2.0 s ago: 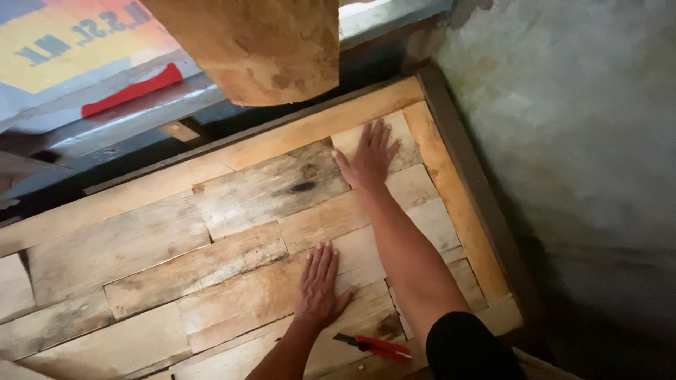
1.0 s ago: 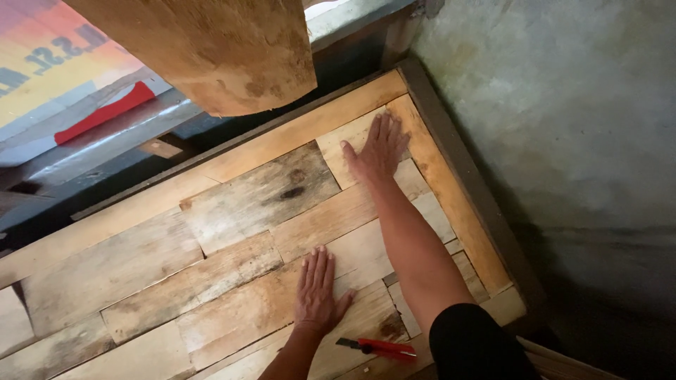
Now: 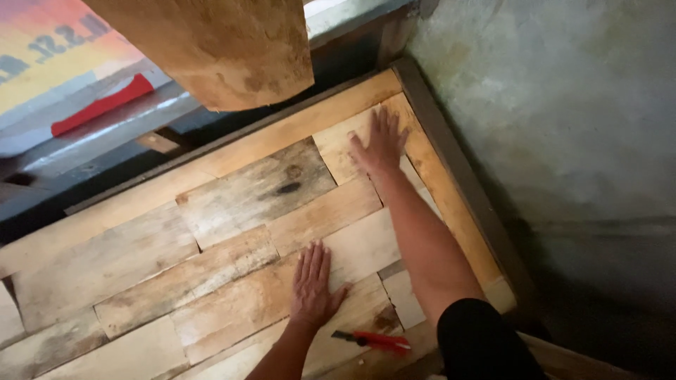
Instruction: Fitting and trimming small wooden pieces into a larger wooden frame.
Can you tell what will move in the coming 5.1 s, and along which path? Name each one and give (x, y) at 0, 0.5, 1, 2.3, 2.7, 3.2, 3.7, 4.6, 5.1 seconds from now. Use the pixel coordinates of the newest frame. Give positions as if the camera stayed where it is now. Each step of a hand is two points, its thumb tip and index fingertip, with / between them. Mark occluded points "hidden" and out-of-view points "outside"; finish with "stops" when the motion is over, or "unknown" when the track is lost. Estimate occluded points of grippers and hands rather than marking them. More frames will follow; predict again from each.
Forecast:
left hand: (349, 283)/(325, 247) (349, 282)/(325, 248) (347, 283)/(326, 248) (350, 276)/(329, 243) (375, 319)/(360, 279) (381, 324)/(367, 285) (392, 326)/(367, 287) (394, 330)/(377, 275) (395, 309)/(380, 275)
right hand: (351, 135)/(376, 107) (389, 202)/(408, 173) (392, 210)/(414, 178) (381, 260)/(410, 211) (381, 261)/(411, 213) (382, 261)/(412, 213) (385, 263)/(410, 212) (420, 266)/(423, 243) (400, 291)/(400, 264)

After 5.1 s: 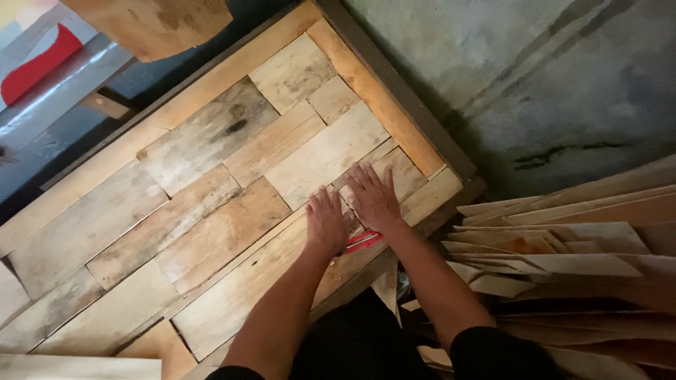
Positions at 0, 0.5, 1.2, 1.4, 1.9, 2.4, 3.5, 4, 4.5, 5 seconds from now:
red utility knife: (358, 243) (358, 243) (349, 262) (373, 260) (387, 177) (376, 168) (375, 164) (375, 164) (363, 146) (364, 145)
left hand: (351, 215)/(333, 189) (352, 218)/(331, 192) (338, 222)/(332, 194) (339, 222)/(332, 195) (347, 226)/(331, 196) (345, 224)/(331, 194) stops
right hand: (352, 198)/(348, 173) (360, 195)/(348, 180) (351, 261)/(351, 252) (365, 252)/(369, 257) (388, 179)/(378, 176) (376, 169)/(366, 167) (372, 167)/(362, 164) (373, 171)/(367, 159) (358, 154)/(361, 156) (360, 151)/(363, 153)

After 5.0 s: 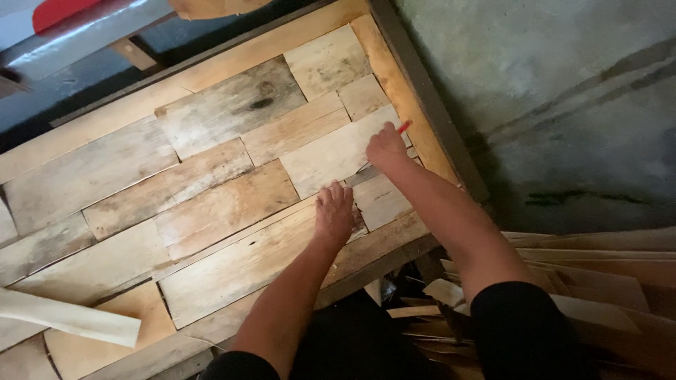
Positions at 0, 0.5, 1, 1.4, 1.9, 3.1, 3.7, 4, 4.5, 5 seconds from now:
red utility knife: (386, 147) (388, 151) (381, 154) (382, 156) (390, 169) (260, 281) (260, 288) stops
left hand: (348, 219)/(345, 185) (351, 218)/(345, 186) (353, 213)/(345, 182) (349, 216)/(342, 180) (350, 214)/(345, 173) (228, 279)/(196, 266) (220, 276)/(182, 264) (219, 276)/(180, 264) (216, 276)/(179, 266) (113, 322)/(81, 341)
right hand: (382, 152)/(383, 154) (381, 156)/(384, 158) (365, 165)/(380, 160) (364, 163)/(381, 159) (377, 168)/(390, 169) (283, 270)/(282, 252) (276, 235)/(281, 197) (275, 236)/(282, 198) (278, 237)/(284, 198) (256, 245)/(256, 212)

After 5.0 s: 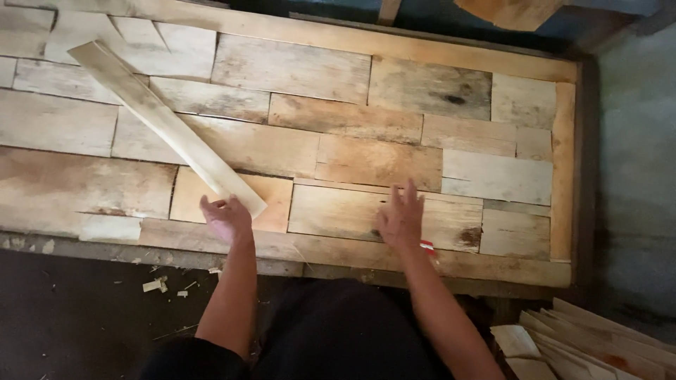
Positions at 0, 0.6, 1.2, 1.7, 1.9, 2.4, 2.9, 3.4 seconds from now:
red utility knife: (408, 241) (404, 239) (396, 226) (394, 224) (399, 228) (415, 241) (433, 255) (433, 255)
long pale wood veneer strip: (165, 125) (178, 128) (175, 119) (180, 125) (185, 121) (444, 123) outside outside
left hand: (232, 198)/(202, 197) (247, 192)/(214, 192) (248, 178)/(208, 182) (231, 187)/(225, 187) (253, 211)/(250, 207) (374, 252)/(376, 243) (468, 335)/(477, 294) (455, 347)/(464, 312)
right hand: (379, 210)/(397, 184) (412, 247)/(415, 233) (397, 231)/(403, 222) (393, 232)/(401, 222) (390, 234)/(403, 225) (437, 242)/(452, 217) (669, 368)/(666, 372) outside

